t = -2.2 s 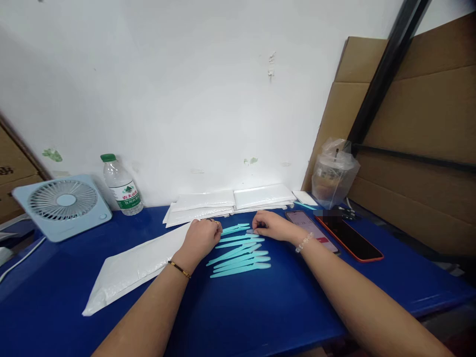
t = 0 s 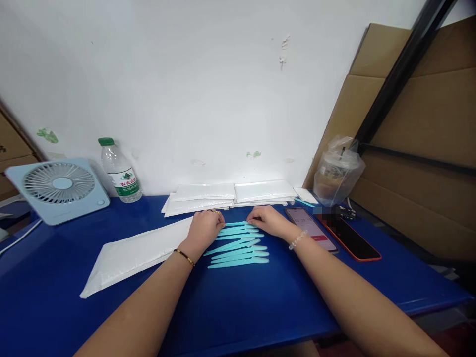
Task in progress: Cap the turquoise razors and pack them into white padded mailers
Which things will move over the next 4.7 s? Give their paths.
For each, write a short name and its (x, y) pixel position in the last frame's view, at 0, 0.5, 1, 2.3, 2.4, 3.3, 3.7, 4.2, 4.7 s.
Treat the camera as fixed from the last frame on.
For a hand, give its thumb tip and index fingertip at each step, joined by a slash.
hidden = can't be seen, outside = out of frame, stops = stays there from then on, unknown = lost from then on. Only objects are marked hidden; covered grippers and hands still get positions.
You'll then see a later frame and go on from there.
white padded mailer: (138, 254) (138, 254) (138, 254) (160, 216) (162, 212) (171, 211) (192, 194) (185, 200) (187, 199)
bunch of turquoise razors: (238, 248) (244, 252) (242, 247) (229, 233) (229, 234) (231, 230) (233, 223) (233, 218) (231, 219)
left hand: (223, 223)/(222, 227) (231, 260)/(234, 247) (234, 253)/(234, 246) (139, 183)/(156, 180) (142, 186)/(156, 182) (148, 193)/(162, 188) (204, 198)/(210, 193) (186, 195)/(192, 192) (194, 197)/(201, 194)
right hand: (250, 221)/(248, 224) (259, 266)/(249, 246) (251, 253)/(242, 244) (238, 239)/(242, 240) (241, 239)/(242, 240) (248, 233)/(245, 232) (243, 231)/(244, 229) (248, 225)/(245, 221) (246, 227)/(244, 221)

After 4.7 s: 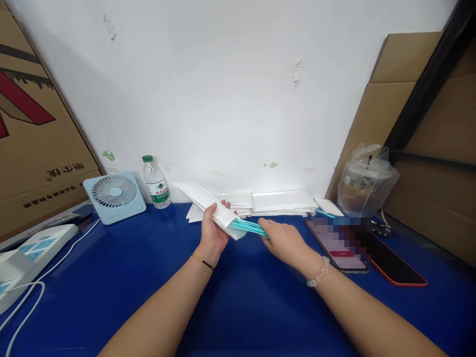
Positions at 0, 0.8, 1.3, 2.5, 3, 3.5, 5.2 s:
white padded mailer: (211, 207) (195, 211) (191, 209) (194, 198) (223, 175) (282, 198) (283, 196)
white padded mailer: (221, 202) (221, 202) (221, 202) (221, 202) (221, 202) (221, 202) (205, 201)
bunch of turquoise razors: (249, 227) (195, 211) hidden hidden hidden hidden hidden
left hand: (216, 205)/(222, 202) (188, 198)/(194, 191) (184, 199)/(191, 193) (195, 193)/(204, 185) (187, 192)/(207, 192) (201, 203)/(207, 209) (204, 196)/(191, 180)
right hand: (264, 235)/(261, 229) (189, 199)/(191, 191) (191, 224)/(200, 217) (198, 190)/(193, 187) (251, 171)/(254, 176) (300, 190)/(305, 191) (249, 212)/(251, 223)

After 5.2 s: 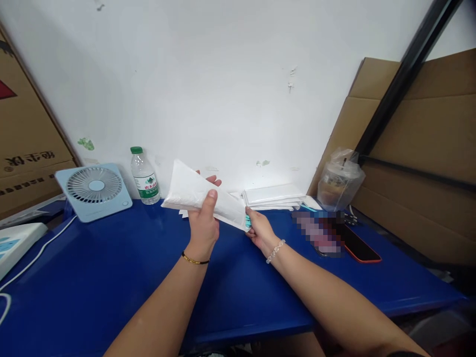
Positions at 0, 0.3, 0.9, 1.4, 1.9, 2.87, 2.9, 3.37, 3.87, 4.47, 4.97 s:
white padded mailer: (205, 196) (196, 199) (207, 208) (212, 209) (202, 209) (212, 208) (212, 208) (192, 205) (178, 235) stops
bunch of turquoise razors: (248, 220) (257, 222) (271, 231) (271, 231) (271, 231) (271, 231) (271, 231) (271, 231) (271, 231) (265, 230) (258, 236)
turquoise razor: hidden hidden hidden hidden hidden hidden hidden (277, 250) (276, 251) (259, 263) (262, 216)
left hand: (212, 190)/(196, 174) (191, 186)/(184, 179) (186, 195)/(193, 191) (198, 196)/(203, 192) (186, 193)/(191, 191) (197, 196)/(203, 191) (198, 196)/(204, 191) (166, 192)/(175, 189) (164, 203)/(143, 191) (252, 239)/(251, 231) (248, 217)/(250, 217)
right hand: (245, 207)/(247, 217) (269, 205)/(274, 216) (259, 215)/(255, 209) (240, 230)/(236, 221) (241, 233)/(243, 231) (240, 230)/(240, 228) (240, 231)/(240, 229) (246, 225)/(246, 225) (289, 244)/(282, 240) (272, 265)/(262, 261) (267, 216)/(270, 212)

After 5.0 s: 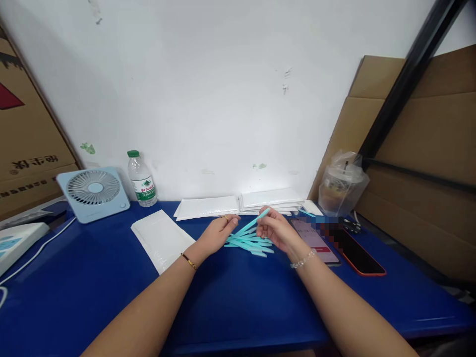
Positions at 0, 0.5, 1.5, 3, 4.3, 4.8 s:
turquoise razor: (253, 222) (231, 217) (239, 232) hidden hidden hidden
left hand: (238, 223)/(242, 223) (228, 220)/(230, 221) (234, 233)/(237, 231) (233, 231)/(231, 224) unknown
right hand: (257, 222)/(261, 218) (264, 213)/(267, 213) (258, 239)/(258, 236) (270, 234)/(269, 233) (271, 235)/(264, 234) (264, 237)/(262, 235)

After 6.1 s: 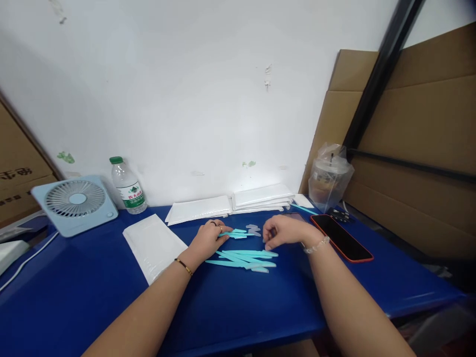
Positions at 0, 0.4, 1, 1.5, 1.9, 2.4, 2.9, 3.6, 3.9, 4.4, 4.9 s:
turquoise razor: hidden (228, 270) (228, 270) (228, 270) (228, 270) (228, 270) (228, 270) (228, 270) (228, 270) (226, 278) (230, 240)
turquoise razor: hidden hidden hidden hidden (240, 267) (240, 267) (240, 267) (234, 264) (241, 239) hidden hidden
turquoise razor: hidden hidden (246, 261) (246, 261) (246, 261) (244, 262) (244, 242) hidden hidden hidden hidden
clear razor cap: hidden hidden hidden hidden hidden hidden hidden hidden hidden (253, 290) (246, 241)
left hand: (229, 236)/(234, 229) (235, 237)/(238, 231) (230, 240)/(234, 233) (236, 244)/(234, 238) (235, 243)/(233, 245) (232, 246)/(234, 236) (233, 242)/(232, 248) (235, 239)/(237, 234) (234, 241)/(232, 247) (231, 241)/(234, 235) (233, 245)/(231, 254)
right hand: (267, 250)/(267, 244) (259, 243)/(260, 240) (263, 242)/(258, 238) (259, 255)/(260, 250) (255, 240)/(257, 239) (266, 263)/(264, 253) (258, 240)/(258, 239) (256, 265)/(257, 261) (258, 236)/(259, 238) (253, 285)/(253, 273) (247, 242)/(243, 242)

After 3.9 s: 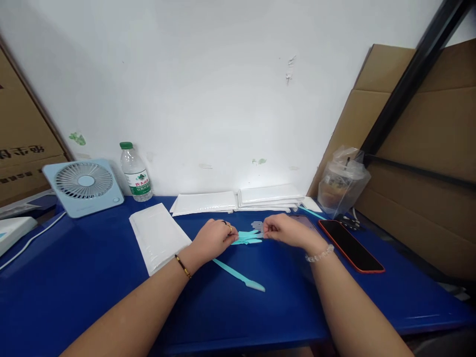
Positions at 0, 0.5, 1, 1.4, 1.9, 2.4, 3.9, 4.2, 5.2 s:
turquoise razor: (239, 276) (238, 275) (240, 237) (238, 225) (233, 222) (234, 222) (239, 252) stops
clear razor cap: hidden (257, 289) (253, 239) (255, 219) (249, 217) (248, 221) (260, 249) stops
left hand: (239, 237)/(237, 243) (236, 237)/(239, 231) (239, 241)/(235, 250) (236, 226)/(233, 235) (233, 225)/(231, 226) (234, 225)/(232, 227) (232, 225)/(228, 230) (232, 224)/(229, 229) (229, 226)/(225, 228)
right hand: (265, 235)/(265, 237) (257, 284)/(258, 272) (253, 240)/(249, 240) (260, 220)/(258, 220) (256, 218)/(255, 217) (253, 221)/(252, 220) (267, 225)/(265, 228) (261, 226)/(258, 228) (269, 234)/(268, 235)

